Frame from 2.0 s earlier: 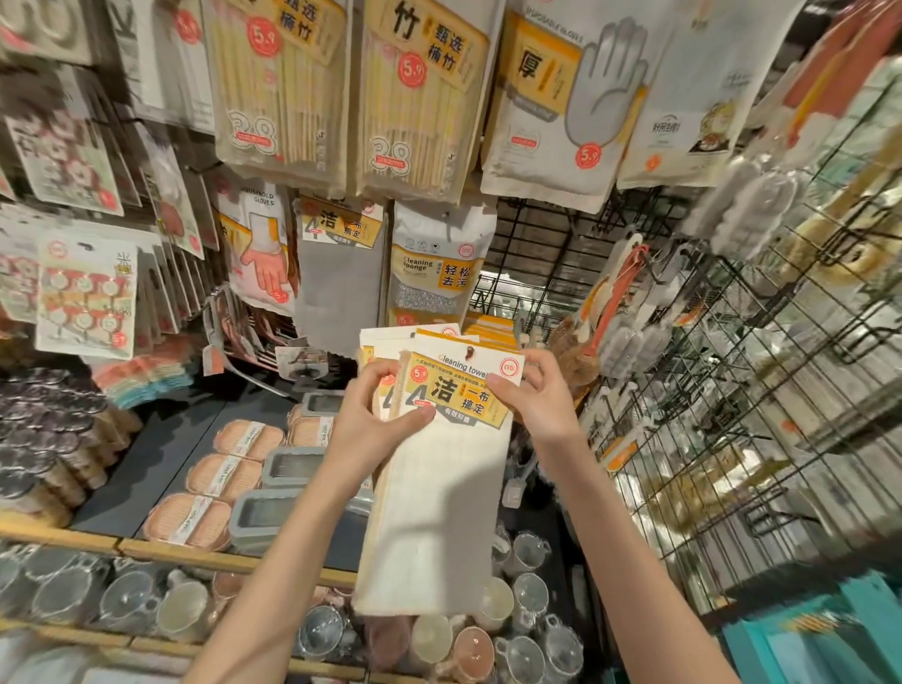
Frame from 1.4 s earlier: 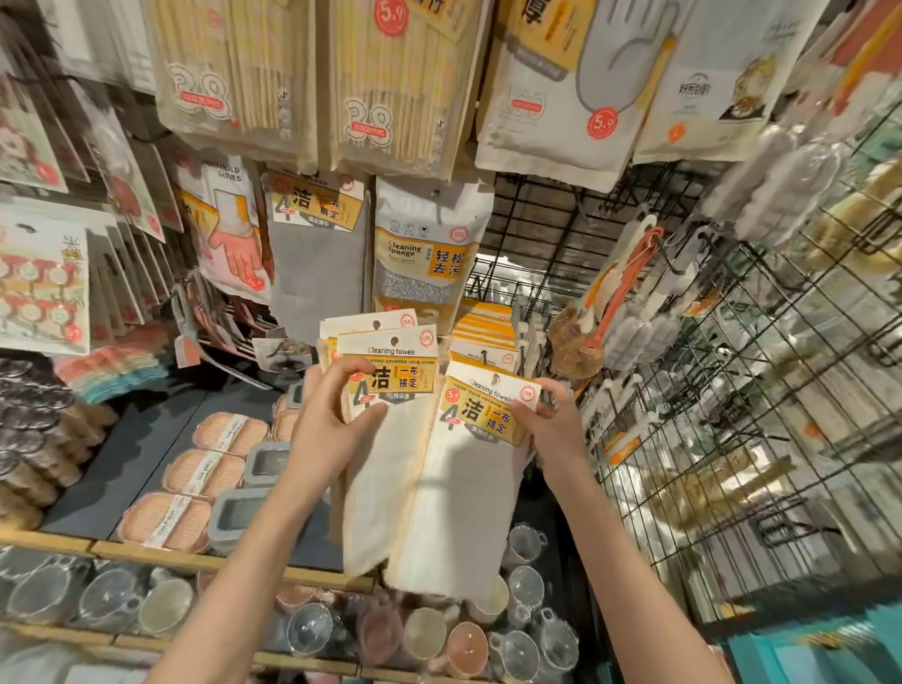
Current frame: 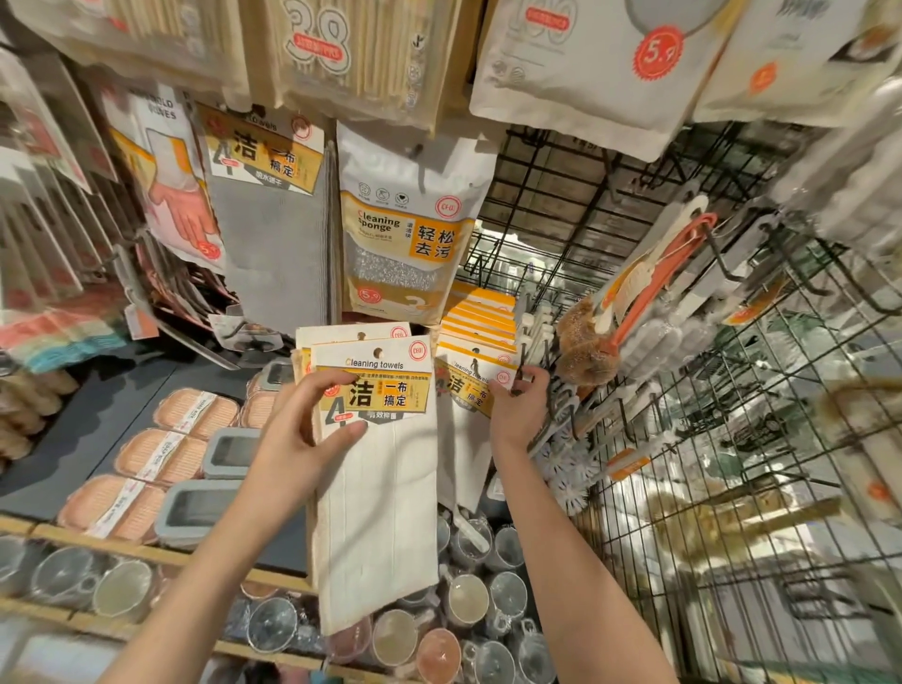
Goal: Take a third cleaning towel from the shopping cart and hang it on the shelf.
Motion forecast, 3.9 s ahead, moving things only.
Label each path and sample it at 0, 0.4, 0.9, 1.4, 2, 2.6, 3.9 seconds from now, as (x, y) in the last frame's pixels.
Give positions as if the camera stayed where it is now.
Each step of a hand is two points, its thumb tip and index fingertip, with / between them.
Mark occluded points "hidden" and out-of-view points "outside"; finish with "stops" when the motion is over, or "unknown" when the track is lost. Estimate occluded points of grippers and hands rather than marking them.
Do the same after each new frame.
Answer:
cream cleaning towel 4-pack: (465, 430) (462, 421) (457, 463) (457, 463) hidden hidden hidden
cream cleaning towel 4-pack: (375, 479) (368, 485) (378, 497) (373, 517) (440, 467) (449, 429) (454, 425)
cream cleaning towel 4-pack: (304, 360) (303, 353) (337, 348) (328, 417) (337, 462) (338, 462) (349, 462)
left hand: (365, 422)/(359, 381) (357, 426)/(345, 363) (376, 436)/(347, 351) (377, 463)/(345, 378) (323, 428)/(320, 375) (321, 418)/(314, 365) (327, 432)/(323, 364)
right hand: (495, 379)/(517, 370) (493, 373)/(510, 376) (480, 376)/(482, 363) (433, 409)/(429, 388) (486, 402)/(485, 389) (486, 386)/(481, 373) (502, 373)/(494, 357)

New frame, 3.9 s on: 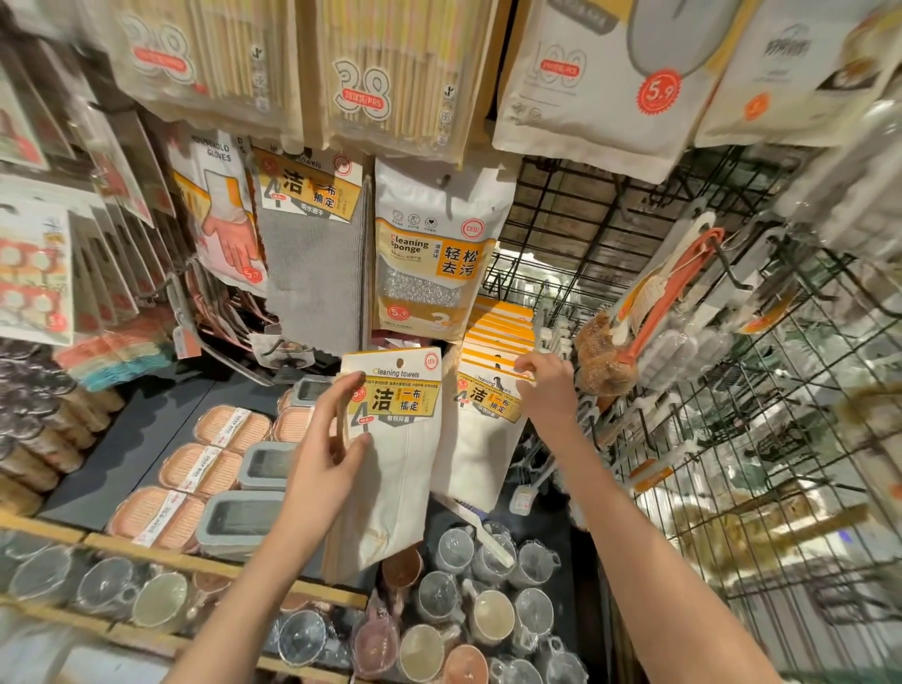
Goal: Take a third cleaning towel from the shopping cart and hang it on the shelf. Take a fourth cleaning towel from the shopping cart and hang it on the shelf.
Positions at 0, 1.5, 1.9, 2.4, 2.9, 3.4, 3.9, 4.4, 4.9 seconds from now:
cream cleaning towel 4-pack: (388, 463) (471, 451) (477, 441) (483, 437) (475, 436) (469, 438) (473, 428) (473, 428) hidden
left hand: (366, 436)/(363, 373) (385, 446)/(398, 436) (393, 433)/(403, 420) (393, 431)/(406, 418) (401, 424)/(411, 406) (358, 431)/(367, 402) (262, 517)/(234, 456) outside unknown
right hand: (523, 383)/(515, 369) (508, 402)/(504, 389) (507, 393)/(503, 383) (507, 400)/(510, 381) (510, 384)/(514, 375) (521, 391)/(517, 370) (415, 455)/(437, 401) outside/(69, 672) unknown

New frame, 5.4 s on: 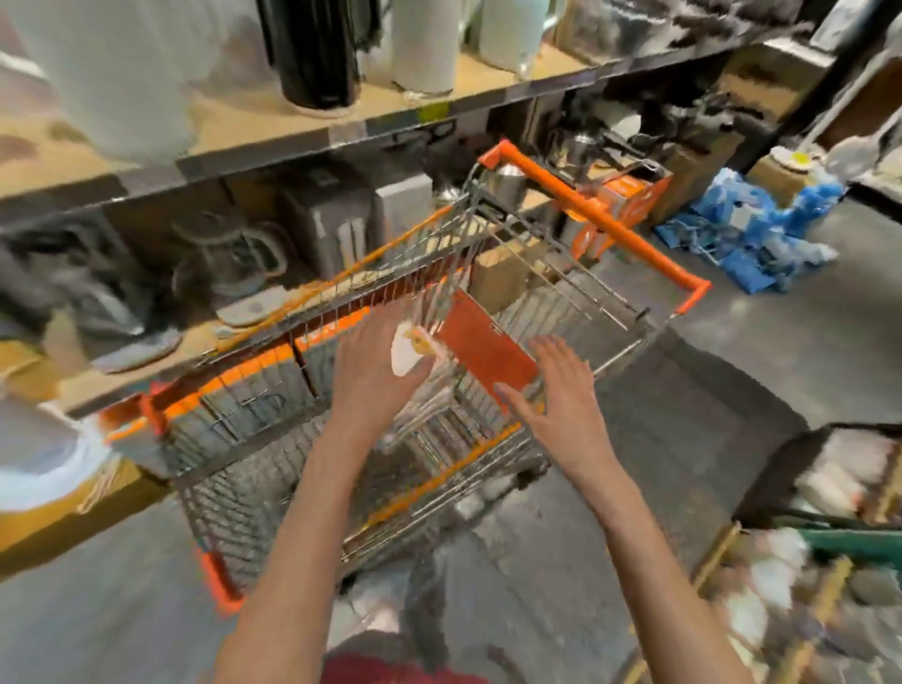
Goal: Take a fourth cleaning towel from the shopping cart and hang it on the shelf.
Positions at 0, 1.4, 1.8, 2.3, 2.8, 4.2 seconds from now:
grey-edged white cleaning towel: (409, 360) (386, 368) (385, 371) (381, 376) (380, 374) (379, 323)
stack of grey-edged cleaning towels: (411, 392) (396, 388) (394, 391) (391, 397) (389, 396) (390, 336)
left hand: (431, 351)/(403, 295) (394, 376)/(370, 357) (396, 377)/(370, 362) (392, 390)/(365, 369) (390, 389)/(364, 369) (366, 282)/(309, 252)
right hand: (493, 383)/(526, 336) (419, 354)/(427, 337) (416, 360)/(425, 346) (421, 362)/(432, 346) (419, 362)/(424, 348) (402, 284)/(409, 246)

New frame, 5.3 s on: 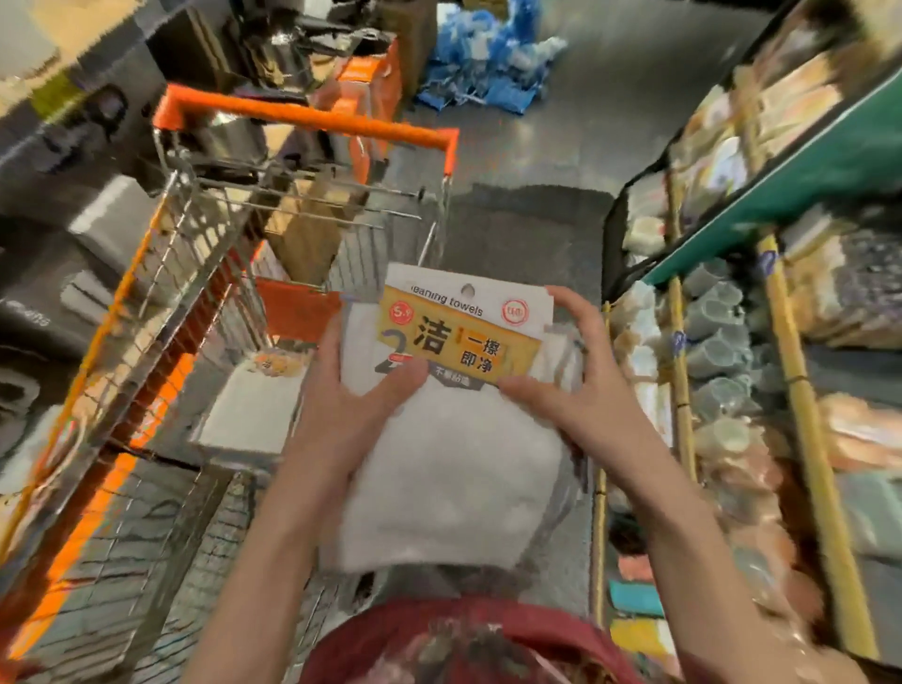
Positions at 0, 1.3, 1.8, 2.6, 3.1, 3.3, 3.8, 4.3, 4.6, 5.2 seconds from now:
grey-edged white cleaning towel: (448, 430) outside outside outside outside outside outside outside outside hidden
stack of grey-edged cleaning towels: (458, 444) outside outside outside outside outside outside outside outside outside
left hand: (431, 367)/(381, 298) outside outside outside outside outside unknown
right hand: (489, 385)/(540, 288) outside outside unknown

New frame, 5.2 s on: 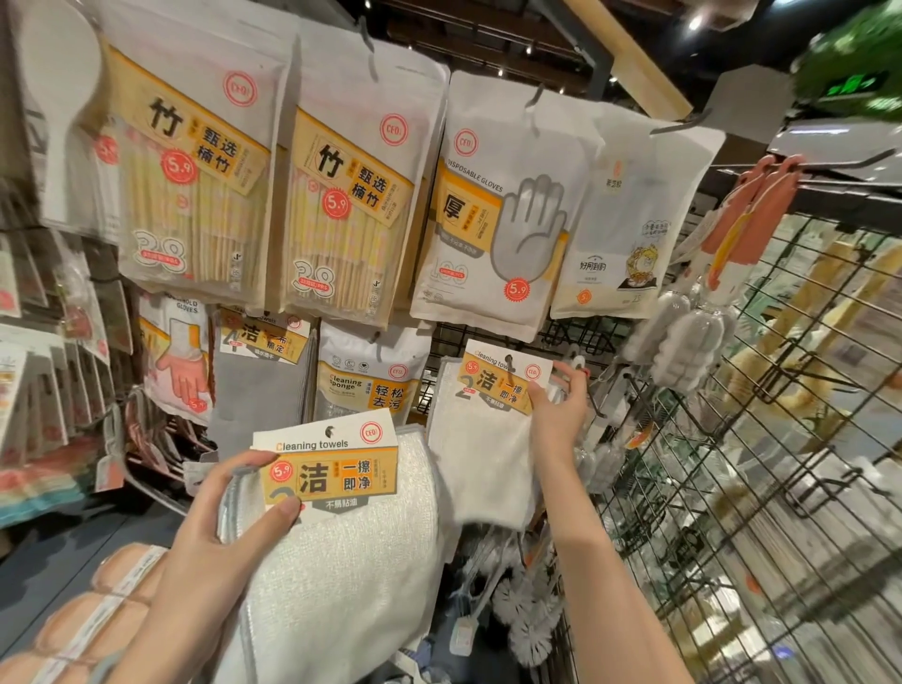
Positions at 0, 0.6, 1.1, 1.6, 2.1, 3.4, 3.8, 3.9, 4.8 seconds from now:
grey-edged white cleaning towel: (486, 434) (476, 407) (489, 402) (489, 402) (489, 402) (489, 402) hidden hidden hidden
grey-edged white cleaning towel: (338, 557) (323, 552) (288, 575) (168, 629) (58, 678) (462, 459) (471, 457) (476, 449) (400, 431)
stack of grey-edged cleaning towels: (331, 567) (329, 563) (315, 579) (245, 616) (179, 652) (235, 599) (252, 598) stops
left hand: (302, 503)/(282, 464) (301, 501)/(282, 460) (294, 509)/(264, 444) (235, 522)/(213, 469) (169, 552)/(165, 480) (228, 531)/(201, 504) (244, 533)/(217, 504) (245, 532)/(215, 503) (231, 534)/(186, 451)
right hand: (532, 383)/(551, 363) (514, 396)/(536, 364) (365, 471)/(384, 409) (336, 492)/(351, 436) (309, 491)/(322, 433) (528, 415)/(554, 388) (529, 398)/(554, 367) (530, 391)/(555, 365) (432, 425)/(436, 389)

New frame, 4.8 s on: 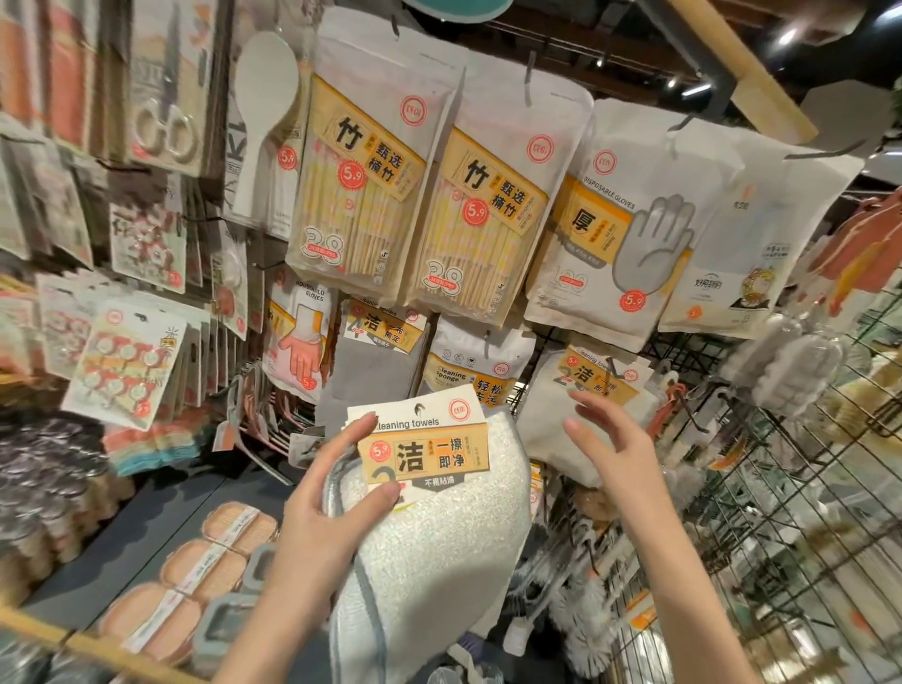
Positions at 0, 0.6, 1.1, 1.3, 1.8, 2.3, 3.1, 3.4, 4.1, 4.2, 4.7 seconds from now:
grey-edged white cleaning towel: (434, 529) (415, 543) (444, 541) (465, 528) (560, 473) (592, 454) (588, 436) (582, 418) (600, 414) stops
stack of grey-edged cleaning towels: (426, 543) (403, 556) (389, 576) (377, 573) (405, 534) (413, 525) (424, 524) (421, 528) (434, 534) stops
left hand: (406, 489)/(378, 415) (394, 498)/(350, 414) (402, 483)/(371, 431) (415, 487)/(375, 444) (390, 490)/(359, 439) (392, 487)/(366, 440) (397, 480)/(380, 449) (396, 482)/(374, 452) (417, 490)/(389, 426) (414, 491)/(384, 423) (415, 485)/(383, 445)
right hand: (562, 419)/(565, 386) (452, 457)/(470, 399) (484, 443)/(511, 392) (503, 434)/(534, 387) (599, 413)/(629, 378) (637, 411)/(667, 381) (625, 387)/(648, 363) (616, 390)/(654, 369) (465, 428)/(465, 387) (459, 439)/(463, 388) (467, 443)/(475, 399)

